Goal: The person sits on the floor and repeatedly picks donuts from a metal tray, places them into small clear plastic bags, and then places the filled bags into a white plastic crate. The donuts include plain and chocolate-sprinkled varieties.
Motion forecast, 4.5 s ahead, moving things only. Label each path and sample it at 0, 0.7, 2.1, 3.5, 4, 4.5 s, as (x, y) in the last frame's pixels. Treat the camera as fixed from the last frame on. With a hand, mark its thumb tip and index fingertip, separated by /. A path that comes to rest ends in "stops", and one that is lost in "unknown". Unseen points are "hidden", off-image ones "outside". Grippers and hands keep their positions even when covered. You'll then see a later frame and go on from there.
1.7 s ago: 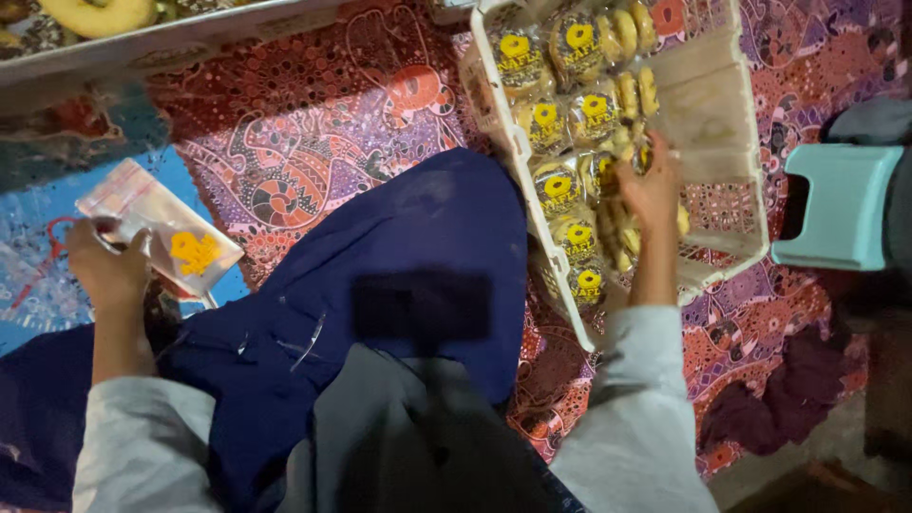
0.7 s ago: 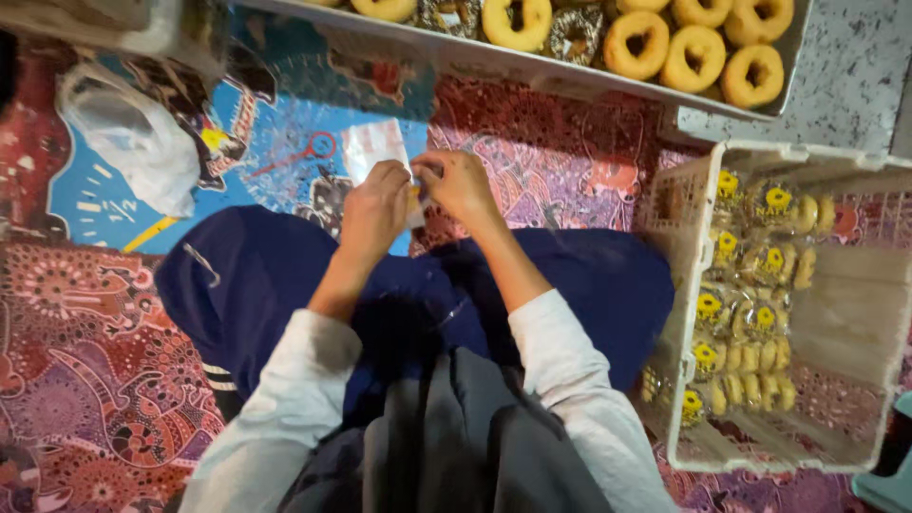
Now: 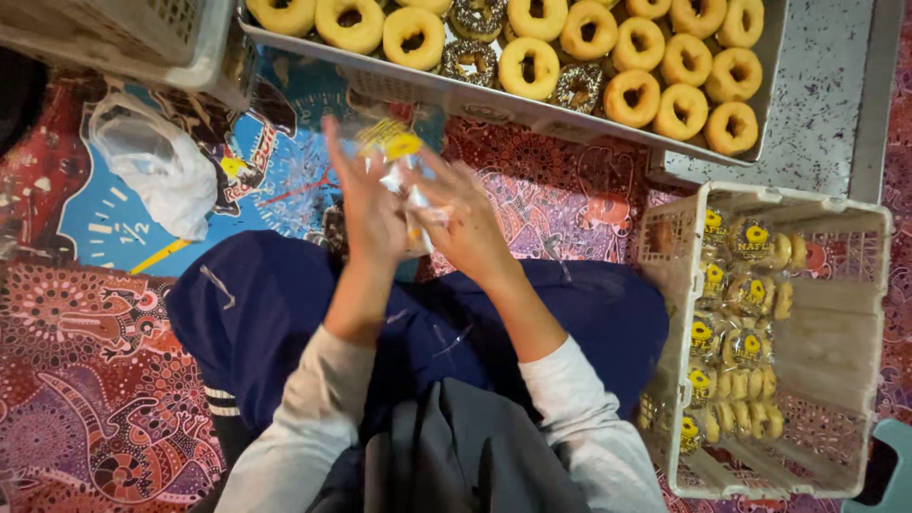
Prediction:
chocolate-sprinkled donut: (529, 68) (476, 165) (276, 352) (447, 217) stops
clear plastic bag with yellow logo: (390, 148) (365, 120) (278, 331) (448, 216) (447, 224) (447, 224)
clear plastic bag with yellow logo: hidden hidden hidden (382, 211) (348, 182) (305, 142)
left hand: (390, 171)/(347, 139) (316, 120)/(350, 99) (239, 348)/(246, 335) (375, 202)/(375, 199) (338, 158)/(318, 132) (281, 121)/(267, 114)
right hand: (414, 206)/(405, 191) (475, 190)/(493, 132) (316, 267)/(302, 245) (453, 196)/(470, 178) (372, 195)/(375, 161) (368, 138)/(369, 131)

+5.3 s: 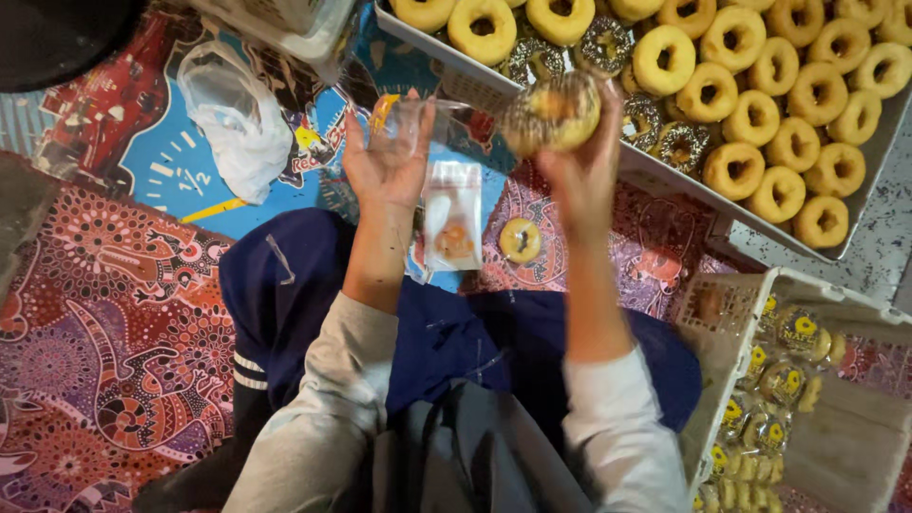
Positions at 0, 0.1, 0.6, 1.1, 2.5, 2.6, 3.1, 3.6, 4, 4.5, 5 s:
chocolate-sprinkled donut: (551, 114) (508, 180) (445, 150) (340, 343) (347, 326) (358, 321) (530, 234) (528, 239) (527, 243) stops
clear plastic bag with yellow logo: (403, 121) (406, 124) (441, 153) (338, 331) (345, 317) (358, 321) (530, 235) (528, 240) (527, 243) stops
chocolate-sprinkled donut: (482, 27) (482, 27) (482, 27) (482, 27) (482, 27) (482, 27) (482, 27) (482, 27) (482, 27) (464, 16) (453, 149)
clear plastic bag with yellow logo: hidden hidden hidden hidden hidden hidden (452, 211) (454, 190) (452, 137) (383, 137) (383, 125)
left hand: (342, 113)/(382, 103) (342, 115)/(384, 99) (491, 245)/(408, 167) (313, 304)/(328, 295) (317, 331)/(315, 340) (331, 331)/(326, 342) (449, 204)/(449, 182) (462, 188)/(440, 145) (465, 221)/(467, 213) (336, 117)/(338, 116) (323, 116)/(348, 107)
right hand: (532, 147)/(589, 74) (491, 196)/(539, 141) (447, 198)/(483, 156) (347, 314)/(349, 307) (381, 302)/(383, 309) (384, 313)/(393, 318) (553, 220)/(558, 205) (469, 184)/(468, 173) (464, 203)/(467, 165) (461, 25)/outside (486, 183)/(509, 102)

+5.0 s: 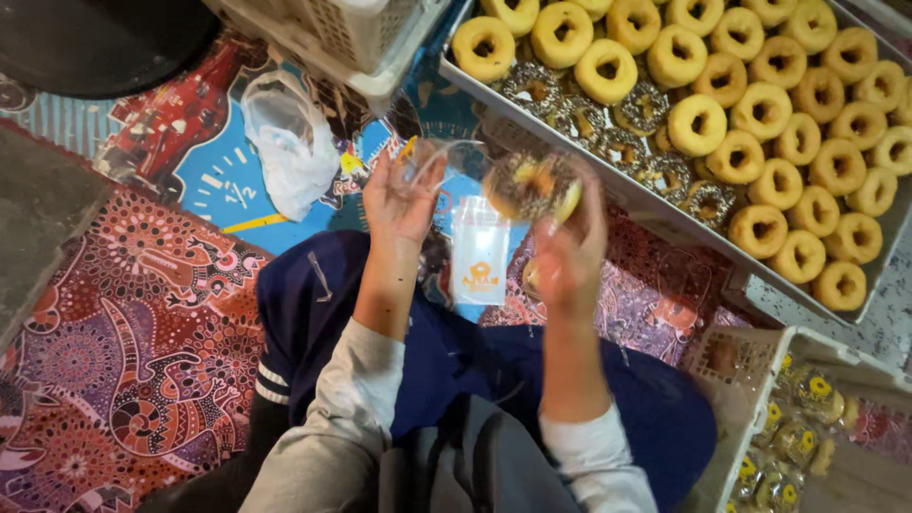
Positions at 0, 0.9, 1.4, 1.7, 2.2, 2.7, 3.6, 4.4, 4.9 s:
chocolate-sprinkled donut: (532, 187) (457, 225) (380, 373) (378, 369) (434, 315) (389, 394) (382, 381) (385, 360) (390, 326)
clear plastic bag with yellow logo: (432, 164) (456, 221) (383, 354) (378, 362) (429, 318) (387, 375) (382, 377) (380, 343) (389, 326)
left hand: (379, 153)/(402, 146) (498, 326)/(497, 292) (359, 323)/(374, 316) (363, 332)/(367, 314) (423, 335)/(411, 304) (355, 337)/(363, 319) (366, 344)/(373, 323) (331, 333)/(352, 317) (365, 333)/(361, 349)
right hand: (544, 219)/(563, 152) (467, 252)/(486, 207) (391, 347)/(394, 342) (387, 341)/(366, 317) (434, 321)/(426, 304) (406, 331)/(401, 310) (400, 351)/(385, 328) (402, 317)/(389, 313) (416, 328)/(423, 324)

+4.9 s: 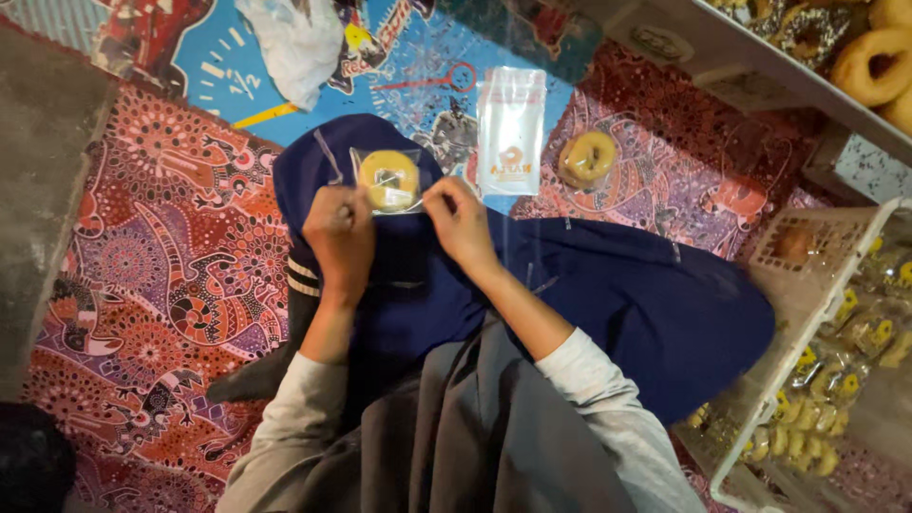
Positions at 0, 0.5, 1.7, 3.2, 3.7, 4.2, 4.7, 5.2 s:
chocolate-sprinkled donut: (388, 180) (638, 164) (633, 184) stops
clear plastic bag with yellow logo: (388, 180) (638, 164) (633, 184) stops
chocolate-sprinkled donut: hidden hidden hidden (465, 29) (404, 109) (352, 240) (352, 213) (384, 241)
clear plastic bag with yellow logo: hidden (503, 125) (504, 94) outside (405, 109) (349, 221) (347, 195) (381, 226)
left hand: (360, 184)/(357, 202) (495, 112)/(498, 97) (495, 69)/(495, 60) outside (440, 180)/(428, 142) (334, 202)/(342, 182) (325, 203)/(322, 178) (350, 205)/(373, 203)
right hand: (421, 190)/(430, 187) (669, 145)/(666, 149) (559, 64)/(568, 36) (457, 69)/(493, 9) (434, 148)/(437, 97) (335, 219)/(335, 208) (411, 221)/(406, 174) (416, 184)/(399, 176)

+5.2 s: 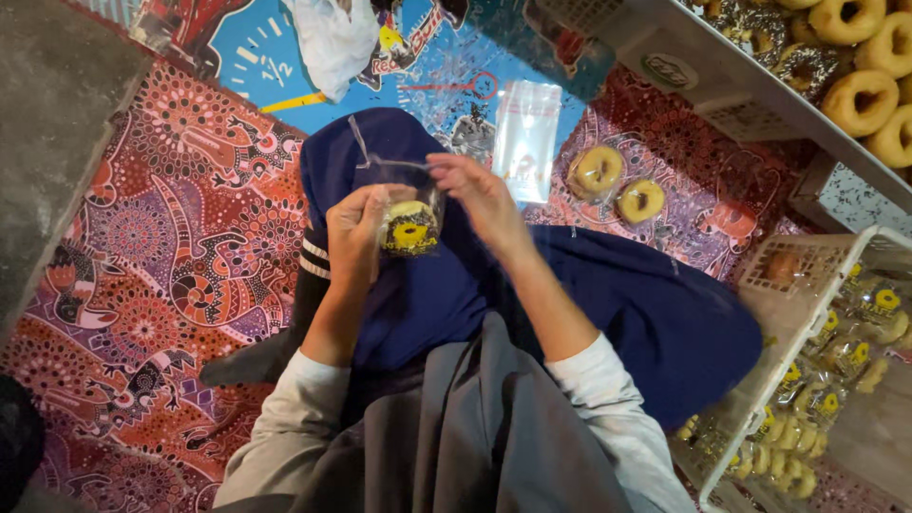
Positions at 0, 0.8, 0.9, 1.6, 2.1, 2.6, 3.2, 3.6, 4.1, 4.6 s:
chocolate-sprinkled donut: (410, 228) (406, 246) (403, 259) (390, 278) (418, 267) (415, 244) (415, 209) (421, 235) (419, 180) (638, 190)
clear plastic bag with yellow logo: (409, 214) (413, 229) (409, 240) (397, 266) (422, 250) (412, 236) (415, 199) (414, 215) (420, 179) (638, 190)
left hand: (382, 190)/(403, 191) (399, 196)/(414, 212) (402, 205)/(416, 220) (399, 227)/(403, 248) (384, 220)/(395, 173) (385, 197)/(401, 186) (358, 205)/(354, 167) (366, 198)/(389, 201) (413, 192)/(409, 203) (650, 185)/(623, 166)
right hand: (449, 175)/(430, 167) (460, 216)/(462, 223) (462, 199)/(463, 211) (509, 173)/(502, 188) (418, 199)/(425, 208) (424, 209)/(408, 191) (432, 244)/(433, 191) (436, 191)/(424, 190) (460, 190)/(463, 188) (656, 188)/(665, 193)

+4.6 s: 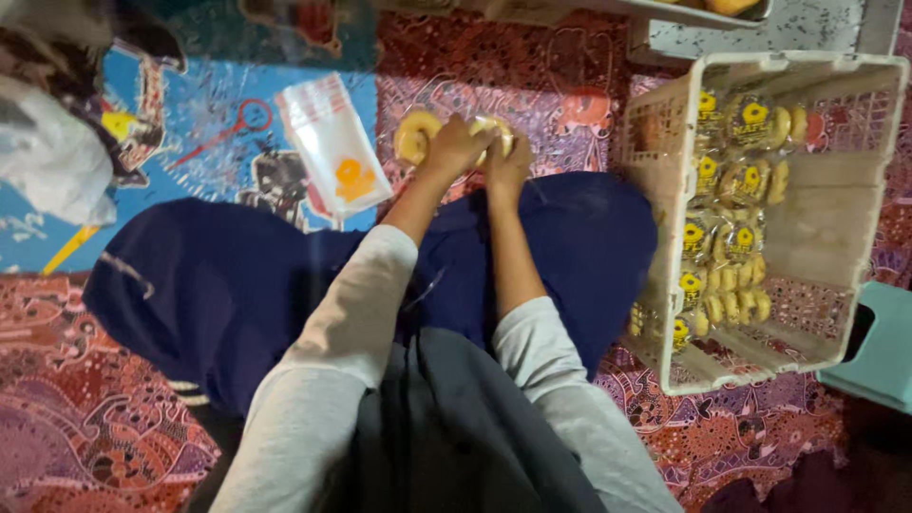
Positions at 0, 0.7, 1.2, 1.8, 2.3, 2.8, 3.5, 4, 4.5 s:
chocolate-sprinkled donut: hidden hidden hidden hidden (404, 154) (408, 180) (487, 233) (465, 231) (605, 261)
clear plastic bag with yellow logo: hidden hidden hidden hidden (404, 154) (408, 180) (487, 233) (465, 231) (605, 261)
chocolate-sprinkled donut: (418, 138) (418, 138) (418, 138) (418, 138) (399, 135) (417, 162) (508, 241) (490, 256) (627, 267)
clear plastic bag with yellow logo: (418, 138) (418, 138) (418, 138) (418, 138) (399, 135) (417, 162) (508, 240) (490, 256) (627, 267)
chocolate-sprinkled donut: (489, 141) (520, 208) (746, 307) (728, 295) stops
clear plastic bag with yellow logo: (489, 141) (520, 208) (746, 307) (728, 295) stops
chocolate-sprinkled donut: (487, 134) (501, 179) (769, 312) (723, 295) stops
clear plastic bag with yellow logo: (487, 134) (501, 179) (769, 312) (723, 295) stops
left hand: (493, 127)/(461, 116) (508, 210)/(497, 166) (531, 253)/(527, 250) (344, 151)/(332, 138) (391, 154)/(369, 137) (364, 137)/(411, 136) (501, 279)/(498, 259) (435, 213)/(461, 195) (485, 219)/(523, 252)
right hand: (499, 127)/(514, 124) (566, 137)/(546, 132) (777, 318)/(767, 299) (580, 197)/(598, 173) (431, 134)/(442, 129) (415, 164)/(417, 128) (532, 214)/(499, 181) (471, 277)/(507, 199) (583, 273)/(633, 205)

